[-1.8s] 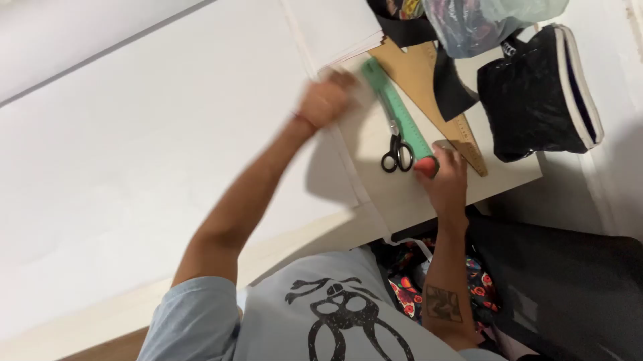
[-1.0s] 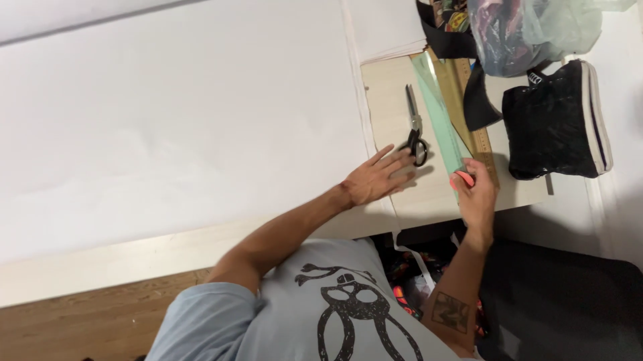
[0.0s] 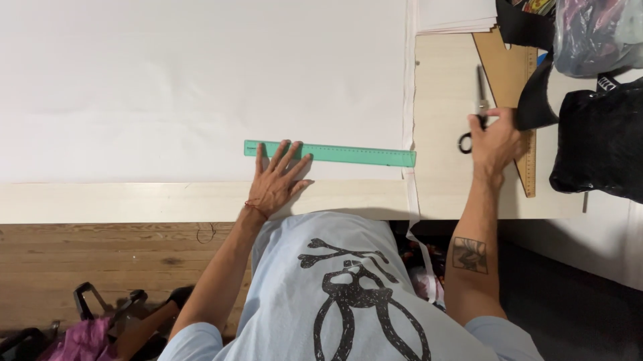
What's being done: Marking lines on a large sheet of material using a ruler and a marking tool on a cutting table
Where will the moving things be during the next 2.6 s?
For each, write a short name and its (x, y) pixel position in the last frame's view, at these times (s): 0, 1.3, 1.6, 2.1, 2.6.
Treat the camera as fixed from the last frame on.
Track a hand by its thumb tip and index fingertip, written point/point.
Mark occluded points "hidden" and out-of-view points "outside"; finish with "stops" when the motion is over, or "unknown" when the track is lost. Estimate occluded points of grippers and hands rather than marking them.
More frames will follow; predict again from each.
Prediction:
green plastic ruler: (331, 153) (360, 129) (359, 129) (353, 129) (353, 130)
red tailor's chalk: hidden (429, 141) (417, 151) hidden hidden
black-handled scissors: (481, 108) (497, 113) stops
left hand: (312, 181)/(313, 155) (344, 163)/(340, 134) (335, 164)/(333, 135) (327, 166)/(322, 138) (327, 166)/(322, 139)
right hand: (471, 116)/(490, 114) (428, 143)/(424, 132) (411, 143)/(411, 136) stops

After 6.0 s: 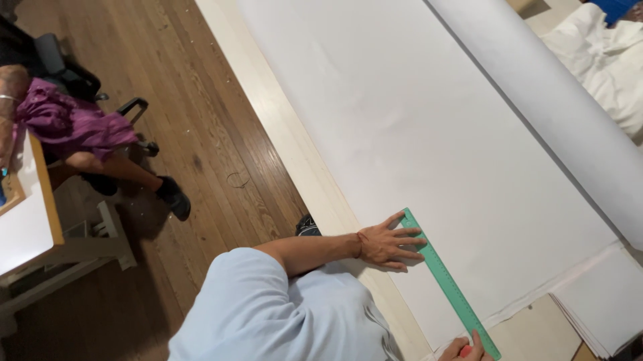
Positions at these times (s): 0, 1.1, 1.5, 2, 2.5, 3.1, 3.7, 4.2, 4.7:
green plastic ruler: (449, 286) (446, 277) (446, 277) (446, 277) (444, 275) (442, 276) (445, 276) (426, 228) (449, 245)
red tailor's chalk: (466, 352) (415, 316) (417, 316) (410, 316) (475, 348) (478, 341) (486, 343) (440, 330) hidden
left hand: (406, 271)/(423, 258) (376, 280)/(392, 276) (378, 280)/(396, 280) (385, 279)/(409, 270) (402, 267)/(424, 252) (405, 268)/(427, 252) (404, 265)/(425, 251) (427, 227)/(447, 194) (463, 241)/(482, 226)
right hand: (468, 336)/(475, 331) (421, 306)/(429, 304) (423, 308)/(431, 307) (413, 304)/(423, 303) (479, 344)/(493, 343) (478, 333)/(490, 333) (489, 338)/(497, 338) (438, 323)/(447, 322) (386, 310)/(387, 294)

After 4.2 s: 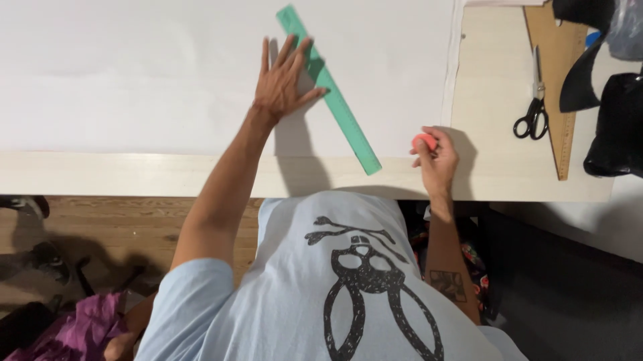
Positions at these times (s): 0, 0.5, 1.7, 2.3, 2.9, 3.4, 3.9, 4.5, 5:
green plastic ruler: (330, 90) (361, 76) (359, 80) (358, 79) (360, 75) (359, 80) (359, 80) (360, 78) (360, 72)
red tailor's chalk: (425, 142) hidden (399, 170) (400, 157) stops
left hand: (328, 90)/(309, 40) (364, 60)/(363, 26) (365, 75)/(362, 34) (366, 79)/(364, 29) (364, 88)/(364, 33) stops
right hand: (418, 140)/(423, 130) (378, 180)/(368, 168) (399, 154)/(395, 150) (395, 157)/(392, 147) stops

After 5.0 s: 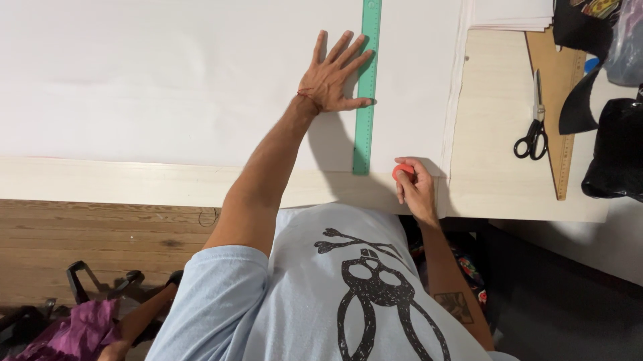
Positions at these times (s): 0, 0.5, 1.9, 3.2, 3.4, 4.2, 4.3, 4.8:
green plastic ruler: (367, 86) (364, 81) (359, 89) (360, 89) (360, 89) (360, 91) (360, 92) (357, 101)
red tailor's chalk: (404, 171) (404, 168) (398, 174) (399, 173) (399, 173) (400, 173) (400, 173) (377, 170)
left hand: (372, 103)/(372, 49) (370, 102)/(368, 52) (364, 102)/(365, 51) (364, 100)/(366, 52) (364, 101)/(366, 53) (365, 101)/(366, 53) (364, 102)/(366, 54) (292, 92)/(248, 63)
right hand: (399, 171)/(395, 162) (398, 169)/(397, 158) (394, 172)/(391, 162) (396, 172)/(392, 162) (396, 171)/(391, 161) (396, 172)/(392, 162) (395, 172)/(392, 162) (371, 167)/(371, 161)

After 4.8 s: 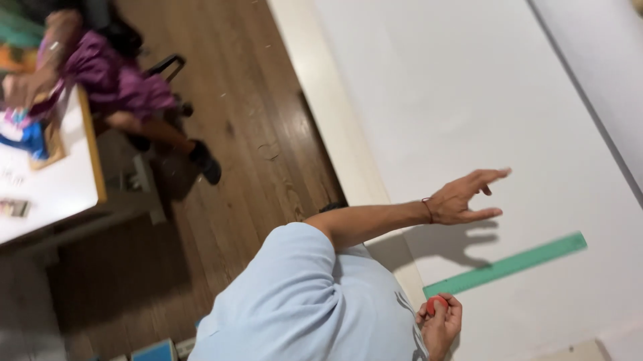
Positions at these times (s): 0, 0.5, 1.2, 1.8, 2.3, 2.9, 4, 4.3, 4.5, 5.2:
red tailor's chalk: (436, 305) (451, 294) (445, 328) (445, 316) (447, 305) (434, 306) (440, 310) stops
left hand: (497, 213)/(506, 172) (426, 164)/(433, 152) (463, 285)/(509, 275) (466, 287)/(509, 273) (466, 286)/(507, 271) (465, 287)/(507, 273) (468, 283)/(507, 269) stops
right hand: (437, 298)/(441, 295) (448, 290)/(453, 286) (442, 315)/(447, 315) (443, 307)/(454, 304) (439, 294)/(445, 292) (422, 291)/(436, 294) (421, 291)/(434, 308) (425, 289)/(435, 308) stops

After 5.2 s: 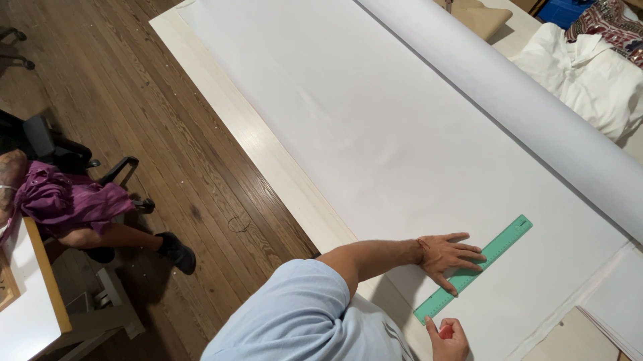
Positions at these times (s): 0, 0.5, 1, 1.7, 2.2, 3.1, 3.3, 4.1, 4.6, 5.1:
green plastic ruler: (473, 269) (474, 270) (474, 269) (474, 268) (473, 268) (475, 272) (475, 272) (477, 297) (502, 315) (510, 321)
red tailor's chalk: (446, 331) (446, 332) (445, 331) (445, 330) (445, 330) (446, 333) (444, 335) outside outside outside
left hand: (456, 297)/(483, 270) (455, 296)/(482, 270) (456, 297)/(482, 270) (455, 296)/(483, 269) (455, 297)/(482, 270) (456, 301)/(484, 275) (454, 302)/(478, 275) (458, 335)/(479, 307) (477, 351)/(499, 322) (471, 337)/(490, 315)
right hand: (426, 316)/(440, 331) (426, 315)/(440, 329) (426, 315)/(440, 330) (426, 315)/(440, 329) (426, 316)/(439, 330) (427, 322)/(440, 335) (426, 324)/(440, 340) outside (515, 356)/(532, 351) outside/(545, 359)

